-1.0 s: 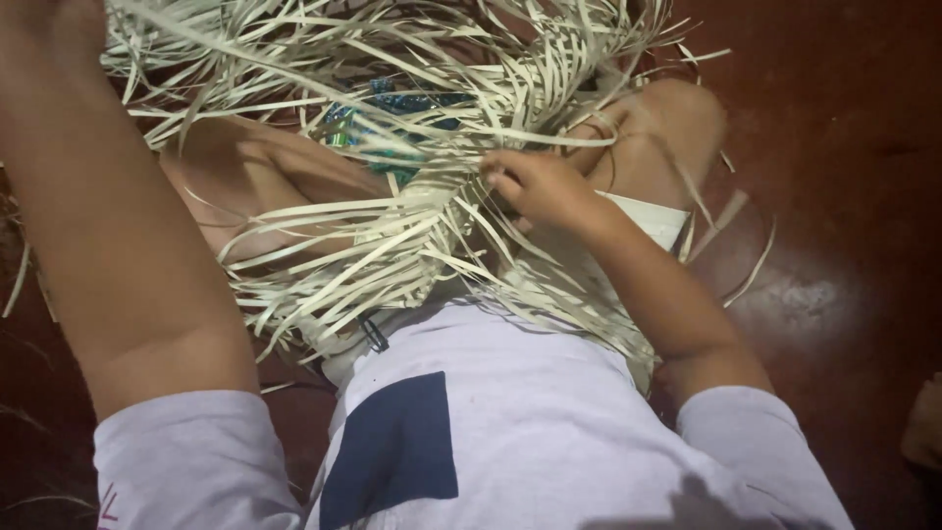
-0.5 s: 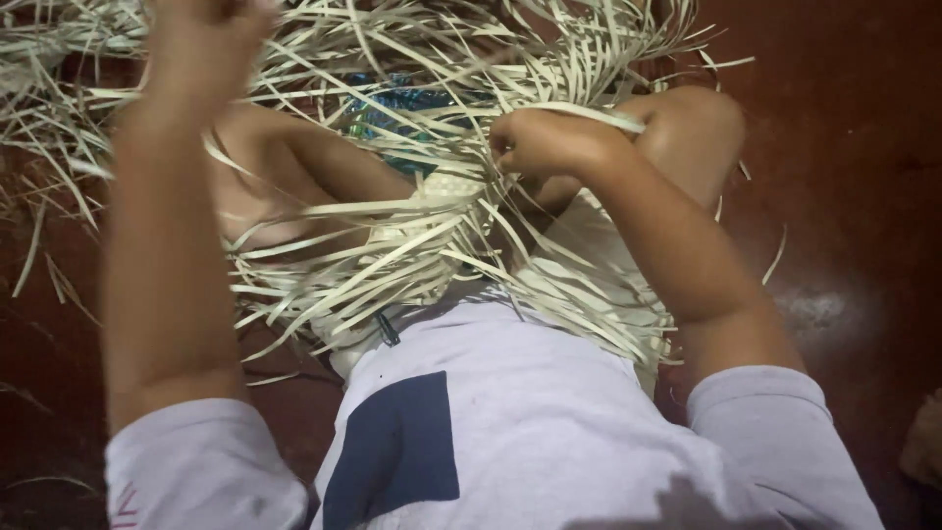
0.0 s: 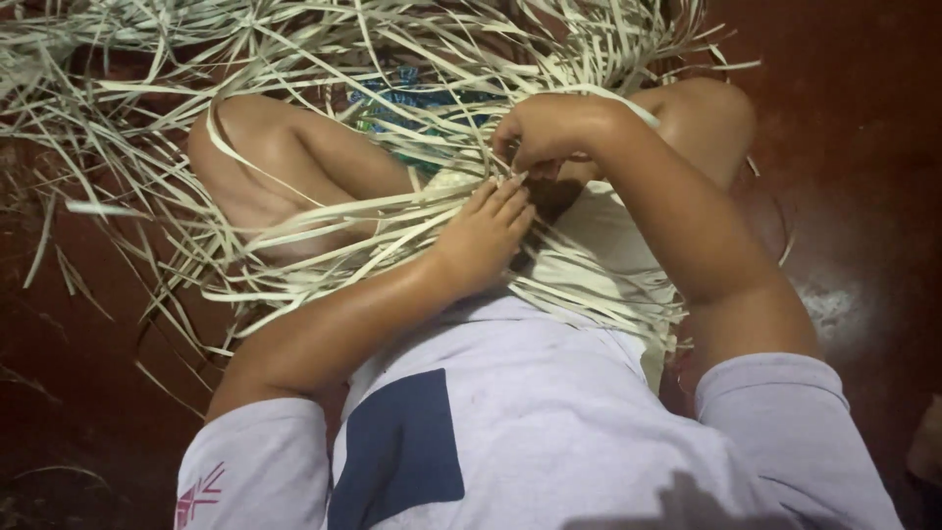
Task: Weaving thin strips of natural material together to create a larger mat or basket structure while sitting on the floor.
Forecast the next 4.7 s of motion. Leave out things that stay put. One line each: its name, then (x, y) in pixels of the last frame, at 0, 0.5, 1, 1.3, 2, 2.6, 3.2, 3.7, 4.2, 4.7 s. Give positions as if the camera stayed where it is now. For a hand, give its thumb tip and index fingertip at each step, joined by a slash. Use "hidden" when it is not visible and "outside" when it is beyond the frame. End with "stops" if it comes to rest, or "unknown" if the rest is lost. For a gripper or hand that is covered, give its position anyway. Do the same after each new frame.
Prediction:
partly woven palm-strip mat: (480, 166) (479, 162) (482, 154) (482, 157) (483, 162) (491, 167) (499, 166) (502, 164) (502, 168) (489, 165)
left hand: (517, 255)/(531, 203) (496, 241)/(510, 204) (494, 228)/(509, 187) (495, 225)/(508, 184) (490, 195)/(501, 179) (483, 195)/(491, 186) (496, 195)/(500, 170) (490, 190)/(499, 154) (495, 200)/(500, 186) (470, 170)/(470, 161)
right hand: (526, 169)/(508, 169) (512, 175)/(498, 167) (494, 161)/(502, 146) (496, 159)/(492, 160) (489, 149)/(470, 122) (502, 178)/(502, 159) (530, 162)/(532, 152) (525, 162)/(530, 152) (514, 172)/(517, 158) (506, 178)/(499, 156)

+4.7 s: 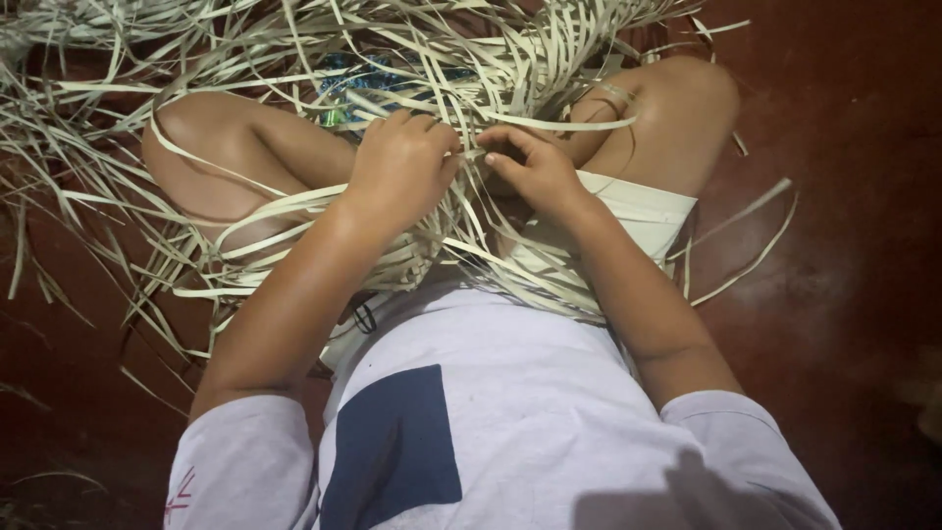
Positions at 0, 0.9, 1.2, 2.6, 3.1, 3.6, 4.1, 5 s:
partly woven palm-strip mat: (471, 150) (485, 144) (489, 141) (472, 154) (467, 158) (465, 153) (462, 157) (470, 155)
left hand: (452, 157)/(450, 147) (477, 145)/(454, 153) (482, 148)/(461, 159) (460, 146)/(455, 133) (450, 166)/(444, 162) (451, 162)/(451, 160) (449, 155)/(448, 163) (453, 148)/(451, 156)
right hand: (490, 163)/(481, 141) (507, 133)/(502, 129) (505, 135)/(507, 138) (488, 154)/(484, 137) (478, 145)/(478, 141) (465, 143)/(473, 135) (458, 208)/(463, 200) (469, 191)/(476, 196)

